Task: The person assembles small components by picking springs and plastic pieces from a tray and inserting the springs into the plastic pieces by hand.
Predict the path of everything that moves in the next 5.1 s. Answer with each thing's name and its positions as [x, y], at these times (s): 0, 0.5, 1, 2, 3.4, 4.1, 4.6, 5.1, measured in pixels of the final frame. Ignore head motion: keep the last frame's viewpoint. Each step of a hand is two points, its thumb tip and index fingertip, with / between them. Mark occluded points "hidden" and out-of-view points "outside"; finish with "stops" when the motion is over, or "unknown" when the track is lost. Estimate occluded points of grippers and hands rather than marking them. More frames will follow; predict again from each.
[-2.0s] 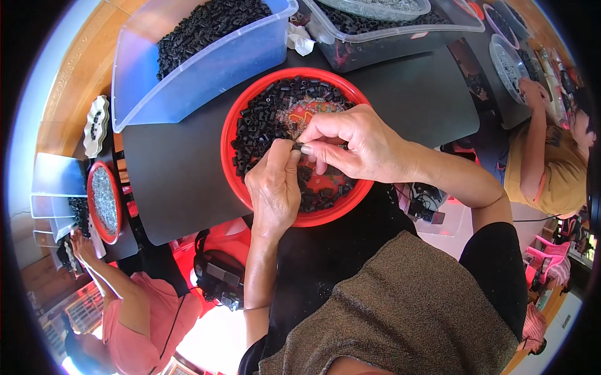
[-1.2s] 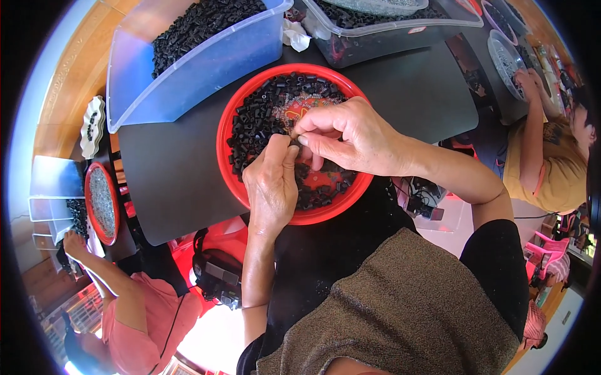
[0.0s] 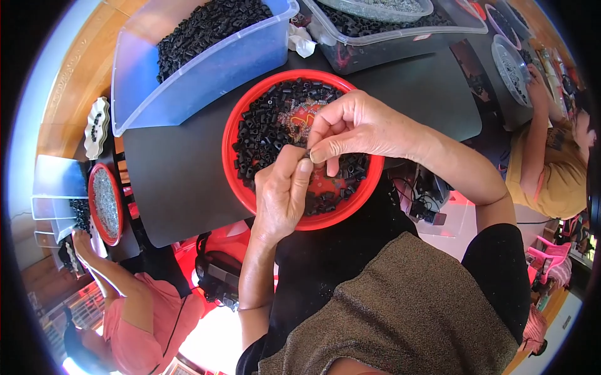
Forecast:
small black plastic piece: hidden hidden hidden [274, 94] [277, 121] [275, 123] [274, 124] [244, 133]
left hand: [305, 161]/[305, 163] [126, 72]/[150, 76] [207, 104]/[221, 111] [265, 102]/[265, 92] [276, 125]/[276, 118] [270, 127]/[269, 121] [268, 131]/[266, 120] [242, 136]/[239, 129]
right hand: [314, 156]/[316, 157] [305, 120]/[305, 115] [276, 145]/[275, 133] [291, 99]/[287, 94] [285, 119]/[272, 108] [285, 123]/[286, 119] [286, 123]/[289, 121] [287, 104]/[288, 101]

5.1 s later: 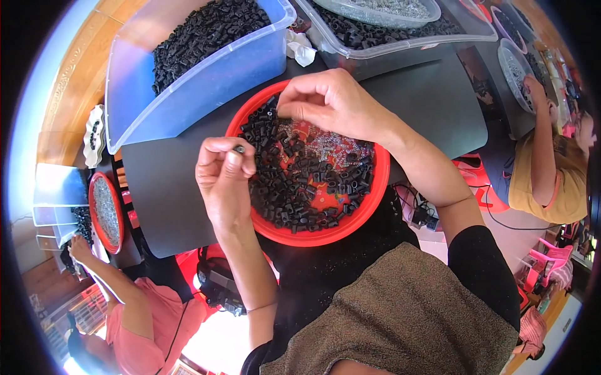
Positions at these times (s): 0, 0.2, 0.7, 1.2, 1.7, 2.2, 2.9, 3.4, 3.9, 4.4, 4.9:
small black plastic piece: [239, 150] [223, 141] [229, 139] [260, 107] [238, 110] [244, 111] [244, 110] [246, 110] [246, 112] [266, 125] [265, 119]
left hand: [237, 154]/[234, 146] [218, 150]/[216, 141] [226, 146]/[224, 135] [250, 112]/[254, 102] [230, 110]/[237, 101] [236, 110]/[242, 103] [237, 109]/[243, 103] [237, 110]/[243, 103] [239, 110]/[245, 104] [259, 126]/[261, 118] [261, 124]/[257, 114]
right hand: [284, 117]/[285, 113] [286, 105]/[283, 98] [288, 100]/[290, 97] [276, 104]/[273, 96] [281, 106]/[276, 99] [298, 118]/[298, 116] [291, 136]/[291, 132] [307, 133]/[302, 128] [302, 140]/[298, 132] [282, 117]/[280, 114] [274, 115]/[263, 111]

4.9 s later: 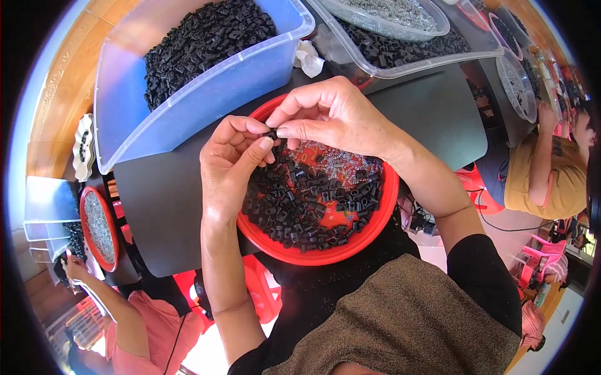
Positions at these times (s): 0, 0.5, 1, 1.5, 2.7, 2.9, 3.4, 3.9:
small black plastic piece: [271, 136] [270, 134] [268, 131] [270, 135] [283, 146] [283, 149] [105, 129] hidden
left hand: [267, 140]/[262, 130] [266, 138]/[263, 128] [265, 137]/[261, 127] [267, 138]/[263, 133] [277, 146]/[275, 146] [279, 149]/[275, 148] [103, 145]/[98, 147] unknown
right hand: [283, 132]/[270, 127] [280, 130]/[274, 127] [280, 128]/[273, 128] [281, 135]/[277, 134] [289, 149]/[291, 148] [288, 156]/[294, 151] [281, 147]/[295, 152] [274, 139]/[290, 147]

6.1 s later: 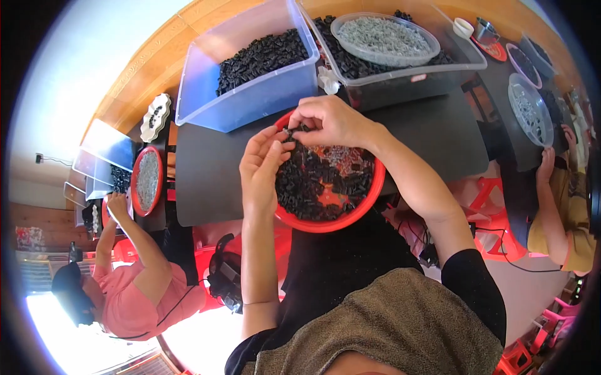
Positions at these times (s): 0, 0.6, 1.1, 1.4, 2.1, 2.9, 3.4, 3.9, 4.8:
small black plastic piece: [285, 137] [293, 138] [291, 138] [290, 139] [291, 138] [284, 127] [280, 129] [287, 132] [271, 134]
left hand: [275, 141]/[275, 128] [288, 141]/[282, 131] [289, 145]/[286, 136] [289, 145]/[288, 136] [290, 144]/[288, 135] [280, 132]/[284, 127] [280, 132]/[280, 128] [285, 134]/[283, 129] [266, 137]/[267, 130]
right hand: [300, 139]/[300, 128] [303, 136]/[301, 125] [300, 138]/[299, 129] [299, 139]/[296, 129] [299, 142]/[301, 131] [294, 141]/[293, 129] [297, 125]/[295, 116] [300, 129]/[293, 121] [317, 140]/[314, 134]

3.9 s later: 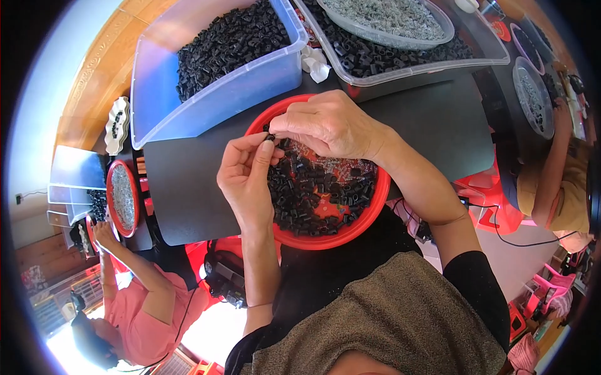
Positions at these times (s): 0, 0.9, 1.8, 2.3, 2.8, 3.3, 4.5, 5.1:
small black plastic piece: [269, 138] [249, 142] [271, 143] [272, 142] [270, 143] [279, 145] [297, 160] [269, 145]
left hand: [267, 141]/[264, 134] [244, 147]/[244, 138] [272, 147]/[273, 136] [272, 146]/[274, 140] [268, 146]/[266, 138] [276, 148]/[272, 139] [290, 164]/[290, 158] [262, 149]/[257, 144]
right hand: [285, 135]/[276, 127] [305, 135]/[300, 129] [295, 147]/[274, 135] [287, 142]/[266, 131] [287, 133]/[285, 126] [292, 144]/[288, 138] [301, 162]/[304, 163] [282, 136]/[291, 150]

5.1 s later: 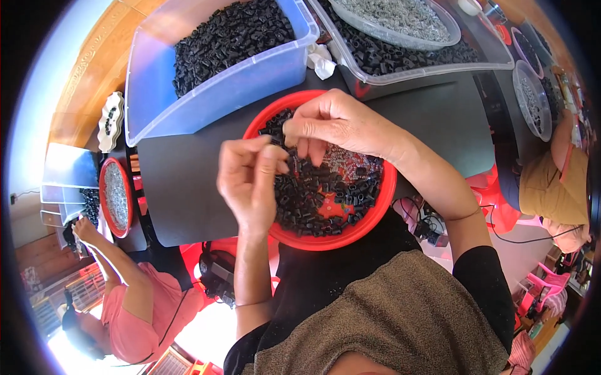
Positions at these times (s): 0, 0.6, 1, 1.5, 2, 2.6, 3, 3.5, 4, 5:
small black plastic piece: hidden hidden hidden [276, 122] [266, 126] [272, 132] [282, 138] [286, 147] [260, 143] [265, 149]
small metal spring: hidden hidden hidden hidden hidden [293, 134] [289, 135] [288, 145] hidden hidden
left hand: [267, 147]/[262, 141] [236, 110]/[230, 102] [262, 128]/[263, 123] [270, 127]/[269, 121] [263, 130]/[265, 119] [265, 131]/[271, 127] [270, 138]/[278, 137] [275, 145]/[282, 142] [248, 145]/[254, 140] [254, 149]/[260, 141]
right hand: [288, 134]/[297, 149] [317, 141]/[313, 135] [301, 143]/[300, 136] [287, 129]/[293, 126] [305, 140]/[301, 133] [298, 130]/[297, 137] [293, 126]/[288, 135] [294, 141]/[294, 144] [332, 138]/[332, 132] [319, 142]/[317, 133]

